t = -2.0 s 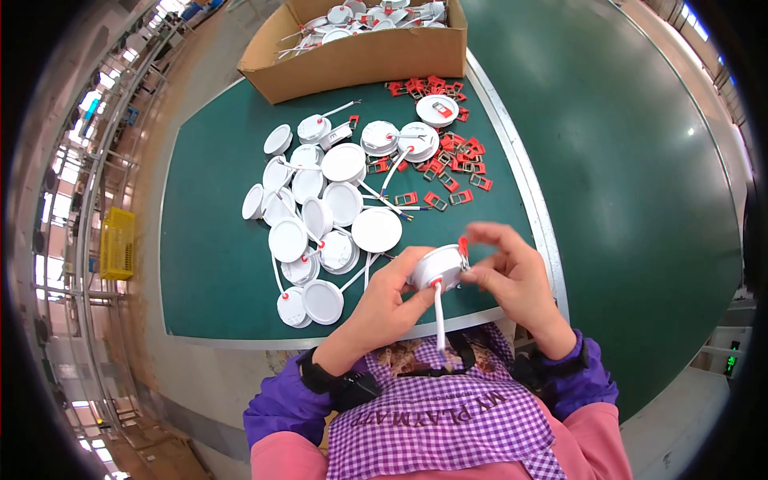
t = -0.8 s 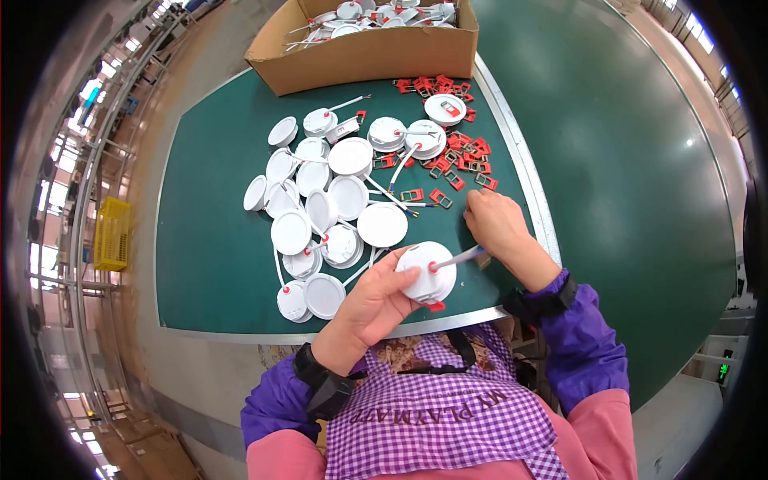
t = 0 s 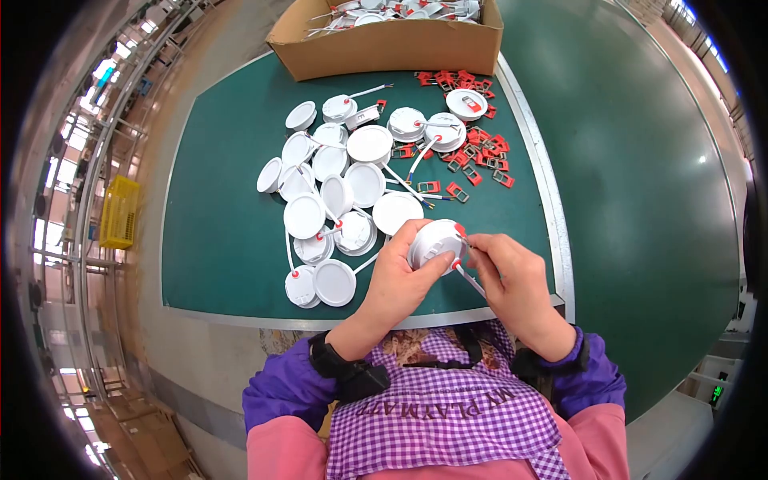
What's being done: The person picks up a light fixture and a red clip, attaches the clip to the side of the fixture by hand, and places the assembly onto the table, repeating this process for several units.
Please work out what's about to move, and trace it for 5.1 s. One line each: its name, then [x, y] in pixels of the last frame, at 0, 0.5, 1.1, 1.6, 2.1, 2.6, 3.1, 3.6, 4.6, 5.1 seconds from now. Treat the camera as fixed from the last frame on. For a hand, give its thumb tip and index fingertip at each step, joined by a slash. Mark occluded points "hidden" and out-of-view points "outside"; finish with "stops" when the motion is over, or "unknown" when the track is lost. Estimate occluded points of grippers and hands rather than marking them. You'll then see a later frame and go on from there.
white round light fixture with cable: [437, 246] [442, 253] [457, 233] hidden hidden hidden hidden hidden hidden hidden
white round light fixture with cable: [397, 212] [397, 212] [397, 212] [397, 212] [409, 207] [432, 217] [432, 215] [437, 223] [420, 226] [427, 239]
red spring clip: [462, 233] [468, 235] [481, 211] hidden hidden hidden hidden hidden hidden hidden
red spring clip: [457, 192] [457, 192] [457, 192] [457, 192] [466, 189] [469, 206] [465, 215] [466, 210] hidden hidden
left hand: [452, 256]/[444, 229] [457, 266]/[454, 240] [467, 228]/[464, 209] [399, 226]/[402, 190] [400, 231]/[410, 197] [434, 233]/[424, 212] [440, 227]/[424, 211] [445, 239]/[430, 225] [433, 249]/[414, 200] [422, 253]/[413, 229]
right hand: [477, 254]/[474, 241] [475, 256]/[482, 228] [501, 231]/[497, 212] [494, 221]/[493, 213] [479, 209]/[475, 195] [486, 223]/[486, 212] [471, 230]/[473, 223] [471, 227]/[474, 226] [449, 234]/[441, 229] [477, 179]/[476, 174]

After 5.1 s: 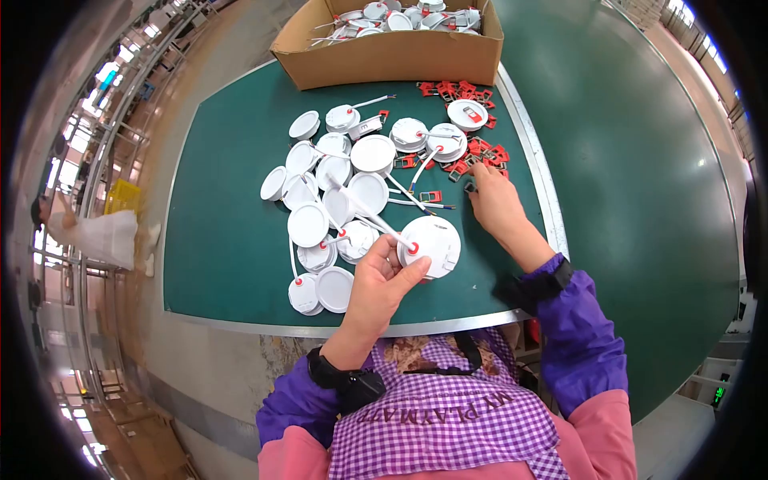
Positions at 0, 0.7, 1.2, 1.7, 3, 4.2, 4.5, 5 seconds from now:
white round light fixture with cable: [335, 289] [335, 289] [335, 289] [335, 289] [335, 289] [347, 294] [399, 288] [420, 253]
red spring clip: [470, 185] [461, 225] [457, 227] [458, 227] hidden hidden hidden hidden
red spring clip: [504, 187] [504, 187] [504, 187] [504, 187] [504, 187] hidden hidden [458, 246]
right hand: [478, 189]/[477, 183] [468, 231]/[472, 225] [468, 241]/[472, 232] [466, 244]/[467, 236] [502, 229]/[500, 214] [506, 220]/[512, 217] [500, 240]/[506, 234] [468, 251]/[470, 245]

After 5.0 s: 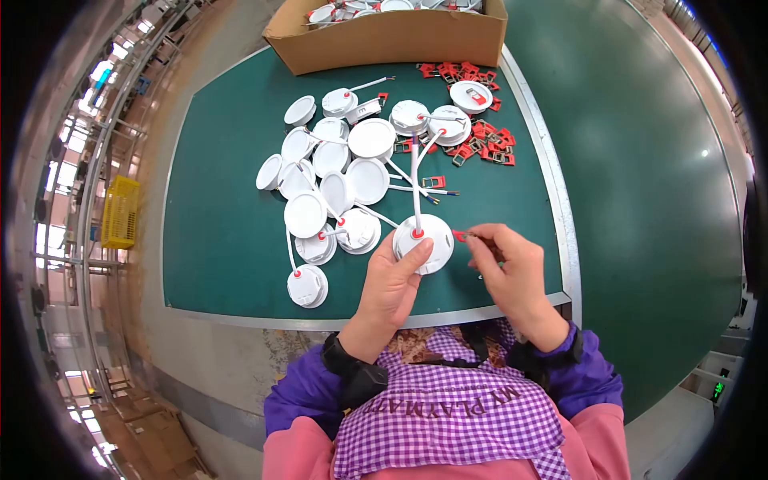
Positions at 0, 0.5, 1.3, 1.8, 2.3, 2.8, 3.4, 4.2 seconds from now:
white round light fixture with cable: [422, 244] [416, 239] [411, 256] [390, 267] [394, 261] [403, 254] [407, 255] [417, 188]
red spring clip: [463, 236] [445, 240] [438, 243] hidden hidden hidden hidden hidden
red spring clip: [433, 181] [433, 181] [433, 181] [426, 183] [425, 207] [424, 237] [428, 234] hidden
left hand: [426, 241]/[423, 219] [430, 246]/[419, 229] [419, 264]/[412, 244] [400, 280]/[395, 250] [391, 263]/[397, 239] [418, 259]/[413, 244] [423, 268]/[416, 249] [422, 172]/[430, 161]
right hand: [473, 241]/[475, 235] [448, 249]/[451, 245] [439, 260]/[446, 230] [434, 193]/[434, 186] [446, 184]/[452, 178] [440, 249]/[437, 240] [436, 255]/[436, 244] [499, 201]/[495, 185]

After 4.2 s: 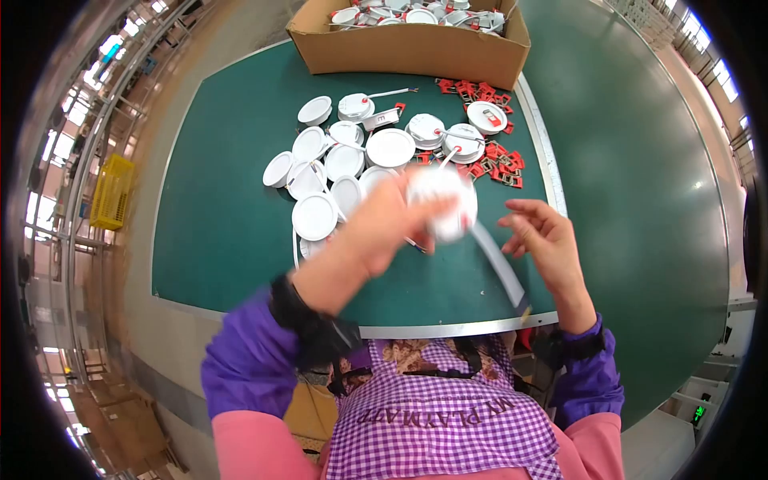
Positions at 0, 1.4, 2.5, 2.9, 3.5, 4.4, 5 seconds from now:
white round light fixture with cable: hidden [382, 299] [458, 262] [468, 258] [476, 253] [478, 257] [481, 267]
white round light fixture with cable: [314, 217] [354, 211] [364, 246] stops
white round light fixture with cable: [314, 246] [385, 245] [394, 248] stops
red spring clip: hidden [503, 220] [483, 251] [491, 247] [500, 245] [501, 248] [505, 253]
left hand: [451, 188]/[454, 177] [366, 268]/[368, 272] [466, 270]/[455, 239] [480, 271]/[470, 242] [486, 264]/[480, 239] [489, 264]/[483, 239] [491, 279]/[489, 251]
right hand: [511, 222]/[506, 205] [500, 226]/[496, 223] [491, 263]/[495, 252] [496, 269]/[499, 255] [507, 265]/[509, 251] [508, 270]/[508, 257] [509, 272]/[517, 250]

